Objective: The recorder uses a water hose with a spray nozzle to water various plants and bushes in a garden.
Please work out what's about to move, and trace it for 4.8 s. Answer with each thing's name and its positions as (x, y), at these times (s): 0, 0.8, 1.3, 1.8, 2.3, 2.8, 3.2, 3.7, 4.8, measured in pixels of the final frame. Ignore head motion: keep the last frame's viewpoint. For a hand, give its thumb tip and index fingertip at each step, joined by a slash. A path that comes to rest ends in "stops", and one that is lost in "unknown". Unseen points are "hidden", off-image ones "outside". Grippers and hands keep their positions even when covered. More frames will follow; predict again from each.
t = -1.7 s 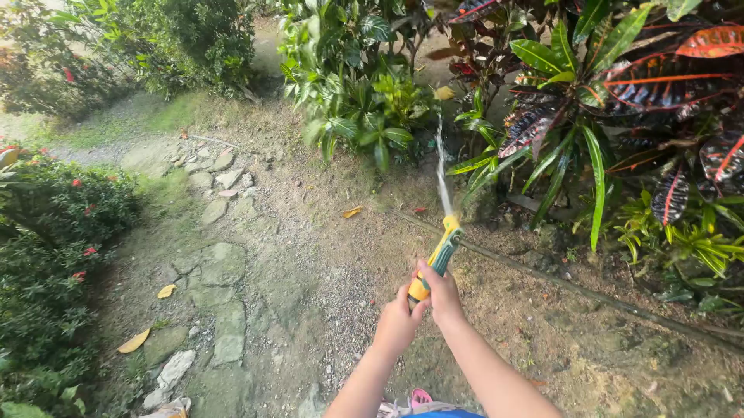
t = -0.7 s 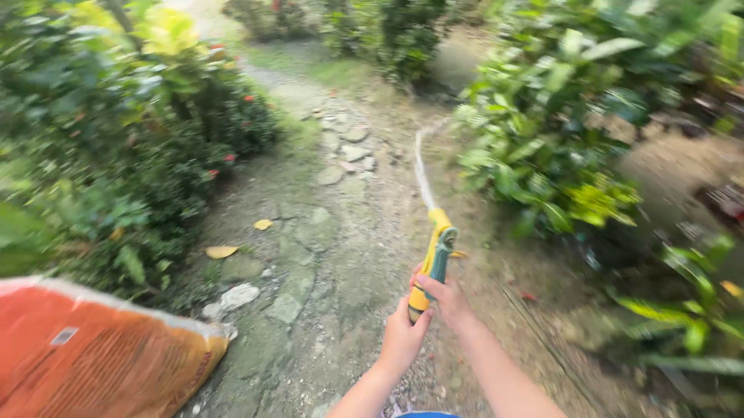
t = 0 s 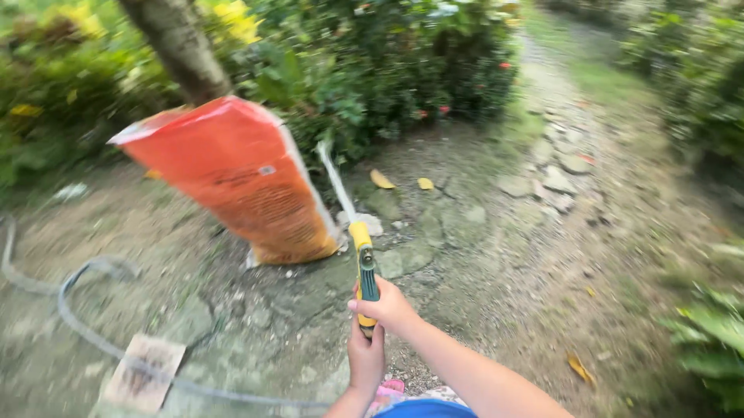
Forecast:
garden hose with yellow and green spray nozzle: (366, 274) (406, 295) (401, 241) (397, 236) (364, 302) (369, 305) (444, 296) (463, 270) (450, 202)
left hand: (380, 323)/(367, 309) (419, 337)/(404, 333) (410, 291)/(390, 277) (401, 284)/(380, 270) (374, 347)/(360, 338) (382, 356)/(368, 348) (449, 348)/(433, 337) (462, 320)/(444, 308) (452, 236)/(439, 234)
right hand: (352, 305)/(358, 292) (399, 315)/(394, 311) (394, 274)/(389, 260) (385, 258)/(383, 251) (352, 314)/(355, 315) (359, 332)/(362, 321) (441, 319)/(435, 310) (458, 292)/(452, 284) (443, 207)/(437, 212)

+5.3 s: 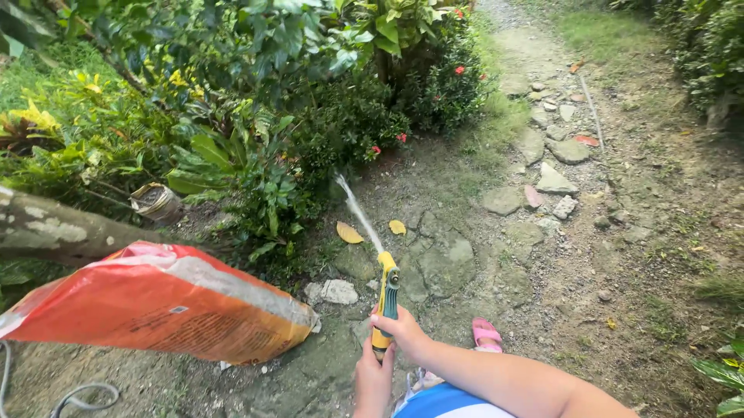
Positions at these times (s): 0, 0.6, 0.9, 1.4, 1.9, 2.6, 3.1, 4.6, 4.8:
garden hose with yellow and green spray nozzle: (387, 297) (425, 264) (419, 253) (427, 211) (439, 217) (481, 160) (447, 109) (462, 107) (453, 116)
left hand: (391, 346)/(379, 336) (419, 309)/(407, 294) (409, 299)/(396, 281) (415, 264)/(398, 234) (428, 269)/(414, 247) (470, 224)/(455, 202) (444, 167)/(427, 151) (446, 153)/(431, 132) (446, 159)/(435, 147)
right hand: (374, 318)/(373, 313) (410, 279)/(408, 273) (402, 270)/(401, 263) (403, 245)/(404, 225) (417, 238)/(418, 231) (459, 189)/(454, 176) (430, 136)/(425, 128) (445, 126)/(444, 115) (437, 128)/(438, 127)

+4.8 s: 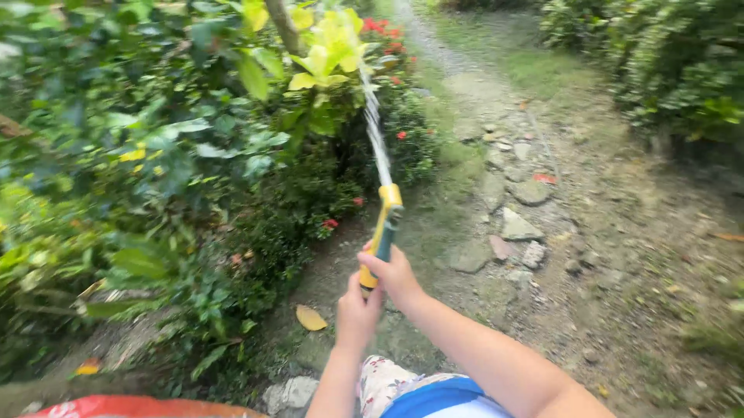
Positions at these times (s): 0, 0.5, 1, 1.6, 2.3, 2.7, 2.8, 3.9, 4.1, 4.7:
garden hose with yellow and green spray nozzle: (381, 235) (388, 262) (396, 281) (396, 296) (390, 305) (392, 309) (389, 311) (404, 307) (398, 308) (383, 311)
left hand: (381, 286)/(368, 269) (383, 308)/(376, 301) (385, 328)/(378, 310) (388, 341)/(381, 326) (387, 349)/(379, 339) (385, 353)/(374, 331) (383, 354)/(373, 332) (393, 351)/(384, 329) (388, 355)/(379, 335) (379, 358)/(369, 342)
right hand: (363, 257)/(367, 248) (368, 269)/(377, 272) (373, 298)/(383, 290) (377, 307)/(383, 305) (373, 317)/(377, 315) (370, 335)/(375, 318) (367, 339)/(373, 319) (381, 325)/(388, 315) (375, 327)/(381, 318) (363, 333)/(368, 323)

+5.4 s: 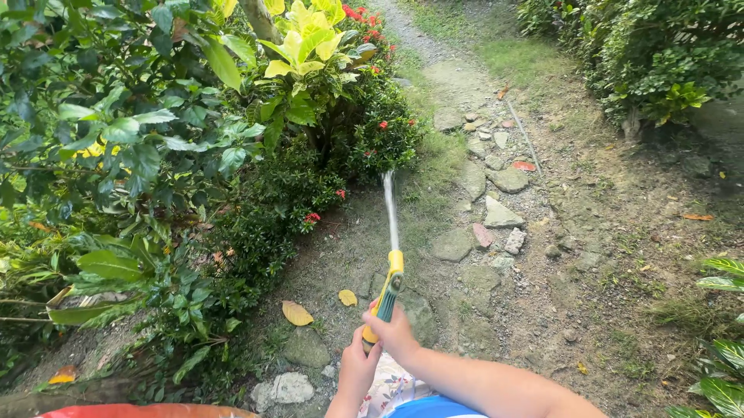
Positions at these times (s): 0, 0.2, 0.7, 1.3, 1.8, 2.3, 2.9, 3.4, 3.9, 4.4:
garden hose with yellow and green spray nozzle: (387, 296) (384, 298) (375, 290) (354, 240) (362, 240) (380, 244) (387, 249) (374, 250) (371, 248) (365, 245)
left hand: (381, 341)/(371, 326) (375, 344)/(365, 325) (367, 328)/(352, 299) (346, 295)/(327, 271) (353, 294)/(336, 271) (365, 297)/(350, 271) (372, 299)/(357, 273) (361, 302)/(343, 275) (359, 299)/(342, 273) (353, 297)/(335, 269)
right hand: (366, 316)/(373, 307) (361, 326)/(367, 310) (351, 325)/(356, 299) (329, 276)/(333, 253) (337, 274)/(341, 253) (355, 271)/(359, 257) (360, 272)/(365, 260) (348, 284)/(353, 261) (347, 282)/(349, 258) (341, 284)/(343, 257)

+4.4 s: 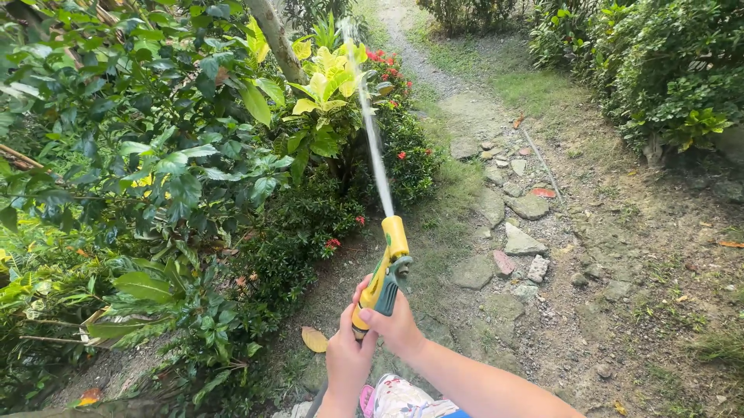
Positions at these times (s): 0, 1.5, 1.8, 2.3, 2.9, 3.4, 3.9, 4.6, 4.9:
garden hose with yellow and green spray nozzle: (384, 275) (381, 288) (369, 285) (398, 282) (408, 283) (403, 289) (397, 285) (411, 311) (421, 306)
left hand: (372, 328)/(354, 299) (373, 334)/(351, 307) (363, 334)/(341, 309) (384, 332)/(367, 303) (393, 332)/(378, 308) (388, 340)/(371, 309) (385, 336)/(369, 308) (405, 355)/(392, 339) (407, 352)/(393, 328)
right hand: (361, 314)/(363, 287) (358, 330)/(359, 299) (348, 326)/(348, 298) (375, 313)/(378, 291) (385, 308)/(387, 292) (378, 320)/(382, 299) (376, 315)/(377, 297) (397, 320)/(396, 321) (398, 330)/(402, 315)

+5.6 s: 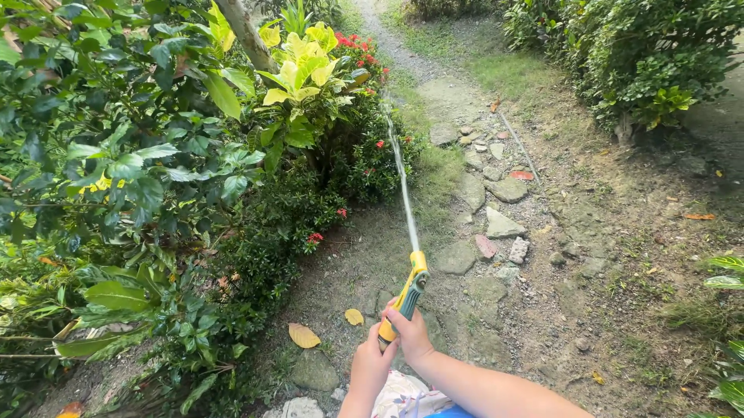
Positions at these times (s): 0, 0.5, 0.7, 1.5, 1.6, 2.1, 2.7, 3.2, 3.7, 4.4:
garden hose with yellow and green spray nozzle: (407, 296) (385, 306) (369, 311) (341, 334) (337, 337) (345, 334) (403, 307) (349, 334) (328, 370) (366, 336)
left hand: (398, 341)/(384, 324) (384, 353)/(371, 339) (372, 360)/(352, 342) (356, 385)/(333, 371) (355, 387)/(331, 374) (361, 383)/(340, 372) (401, 353)/(383, 336) (365, 382)/(341, 371) (357, 413)/(337, 407) (380, 385)/(355, 371)
right hand: (389, 311)/(391, 305) (371, 323)/(371, 318) (354, 343)/(354, 326) (332, 373)/(328, 354) (328, 378)/(325, 360) (335, 370)/(334, 357) (390, 321)/(388, 318) (344, 370)/(337, 352) (325, 398)/(323, 394) (359, 371)/(353, 356)

